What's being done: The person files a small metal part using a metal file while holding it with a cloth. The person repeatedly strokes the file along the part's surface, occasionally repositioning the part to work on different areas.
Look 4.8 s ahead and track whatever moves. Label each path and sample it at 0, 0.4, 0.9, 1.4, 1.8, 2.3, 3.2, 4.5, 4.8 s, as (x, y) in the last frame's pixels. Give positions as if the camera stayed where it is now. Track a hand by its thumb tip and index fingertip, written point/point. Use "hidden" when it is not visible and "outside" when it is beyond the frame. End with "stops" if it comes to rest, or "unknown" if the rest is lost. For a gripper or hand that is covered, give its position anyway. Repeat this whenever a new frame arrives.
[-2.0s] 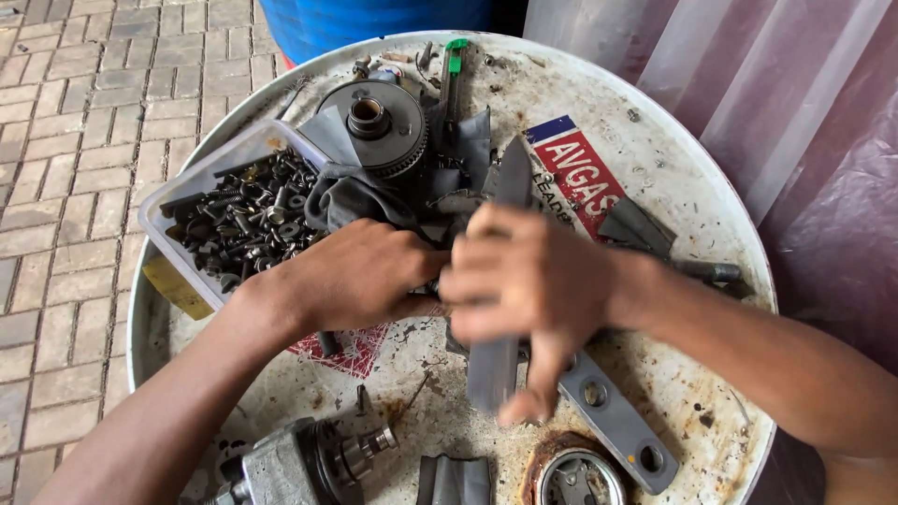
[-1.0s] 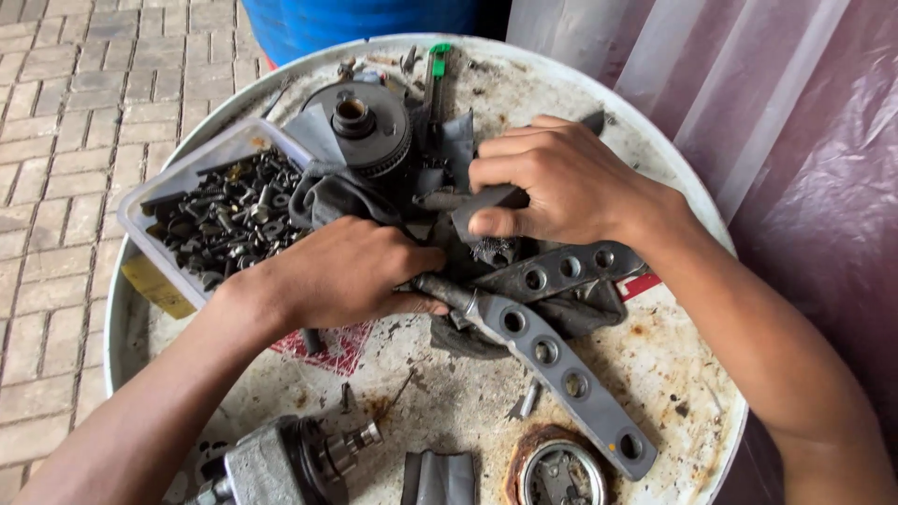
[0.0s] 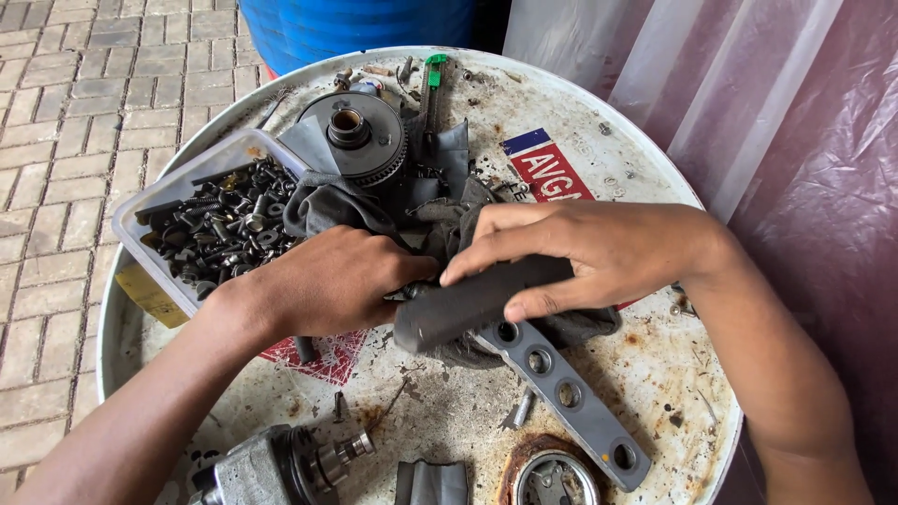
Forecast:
dark-handled wire brush: (491, 292) (491, 265) (482, 232) (506, 257) (615, 208) (682, 216) (511, 252) (485, 345) (494, 276)
left hand: (410, 311)/(423, 287) (415, 310)/(421, 290) (440, 326)/(417, 290) (439, 325)/(436, 276) (440, 326)/(441, 260) (475, 295)/(500, 219) (457, 240)/(481, 208) (463, 277)/(486, 237) (460, 269)/(487, 232)
right hand: (506, 319)/(445, 286) (535, 277)/(472, 255) (521, 227)/(462, 196) (482, 199)/(500, 194) (522, 165)/(528, 156) (539, 164)/(531, 147) (481, 214)/(503, 187) (458, 237)/(481, 273) (490, 183)/(511, 220)

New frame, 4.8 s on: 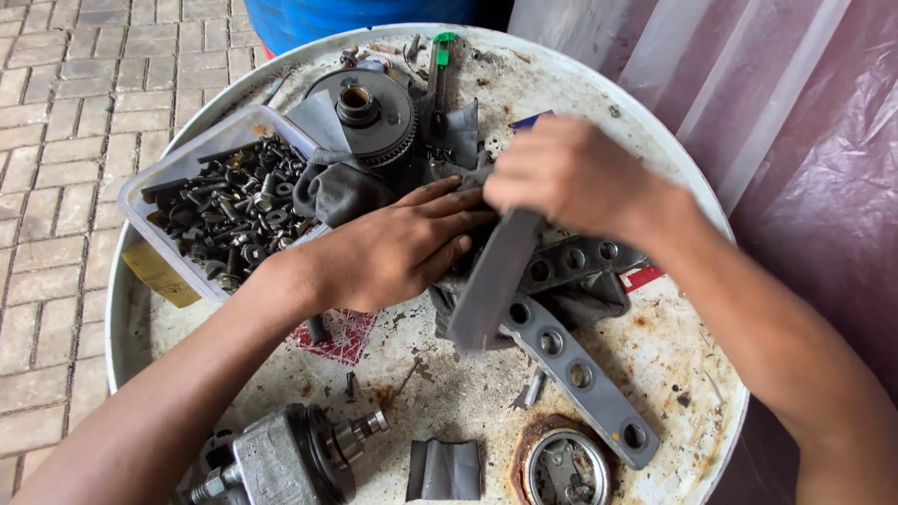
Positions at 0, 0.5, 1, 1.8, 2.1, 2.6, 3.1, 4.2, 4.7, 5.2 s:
dark-handled wire brush: (505, 260) (499, 316) (502, 273) (497, 311) (503, 297) (504, 326) (526, 253) (506, 325) (497, 319) (507, 243)
left hand: (473, 252)/(498, 215) (473, 254)/(493, 224) (476, 250)/(495, 221) (475, 244)/(489, 222) (483, 251)/(492, 228) (482, 259)/(491, 225) (468, 261)/(496, 219) (464, 253)/(484, 240) (467, 258)/(494, 233) (459, 259)/(487, 227)
right hand: (503, 165)/(523, 203) (469, 217)/(494, 243) (478, 192)/(502, 221) (466, 213)/(487, 236) (484, 197)/(505, 229) (461, 235)/(494, 247) (517, 150)/(541, 190) (465, 220)/(500, 249) (470, 225)/(495, 245) (503, 170)/(517, 197)

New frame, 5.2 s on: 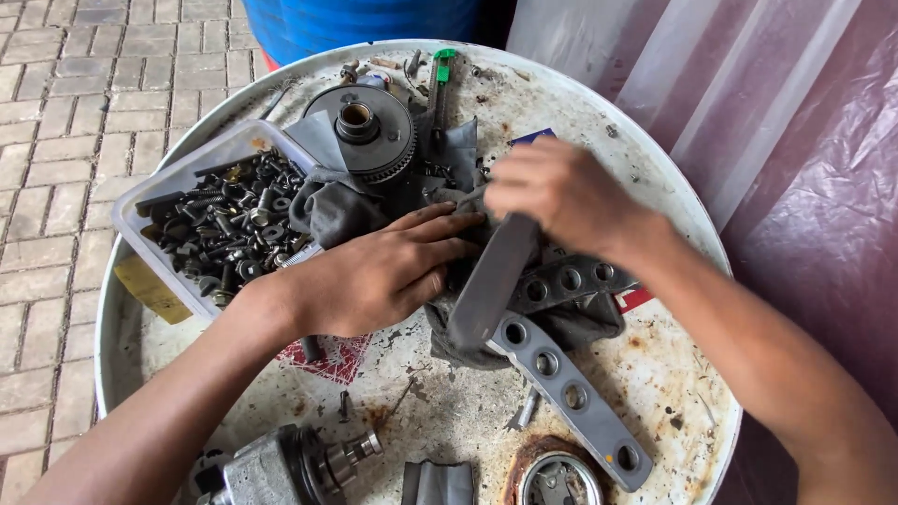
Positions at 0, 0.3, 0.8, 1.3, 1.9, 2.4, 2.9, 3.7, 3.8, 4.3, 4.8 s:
dark-handled wire brush: (501, 264) (500, 278) (508, 274) (515, 261) (484, 336) (484, 335) (507, 259) (485, 322) (506, 260) (516, 247) (501, 290)
right hand: (498, 191)/(511, 218) (489, 199)/(511, 232) (503, 193)/(519, 225) (525, 174)/(535, 210) (476, 225)/(498, 259) (466, 229)/(493, 261) (508, 174)/(520, 207) (475, 225)/(494, 252) (513, 170)/(521, 198) (544, 148)/(541, 186) (491, 200)/(508, 229)

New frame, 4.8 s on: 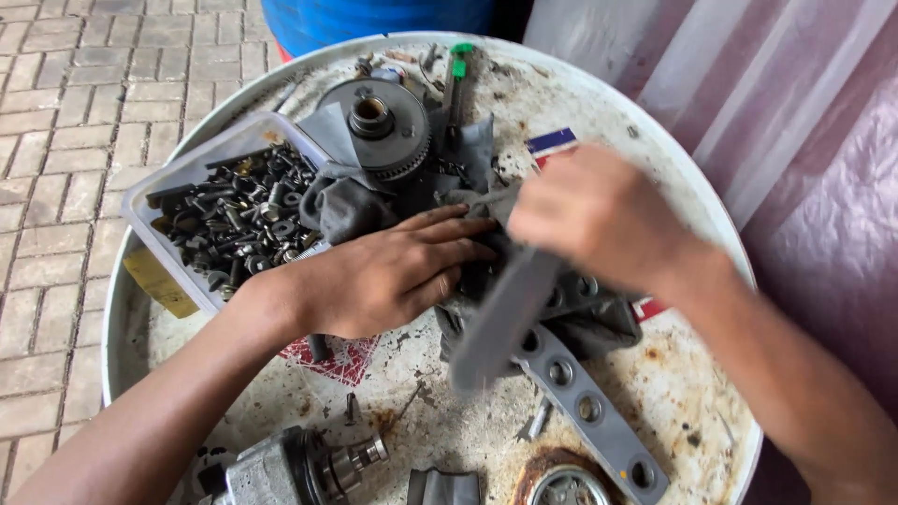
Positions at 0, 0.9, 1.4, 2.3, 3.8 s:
dark-handled wire brush: (516, 295) (508, 298) (502, 322) (511, 308) (517, 297)
right hand: (509, 201)/(526, 231) (510, 203)/(526, 240) (498, 223)/(518, 263) (518, 209)/(531, 249) (511, 207)/(533, 248)

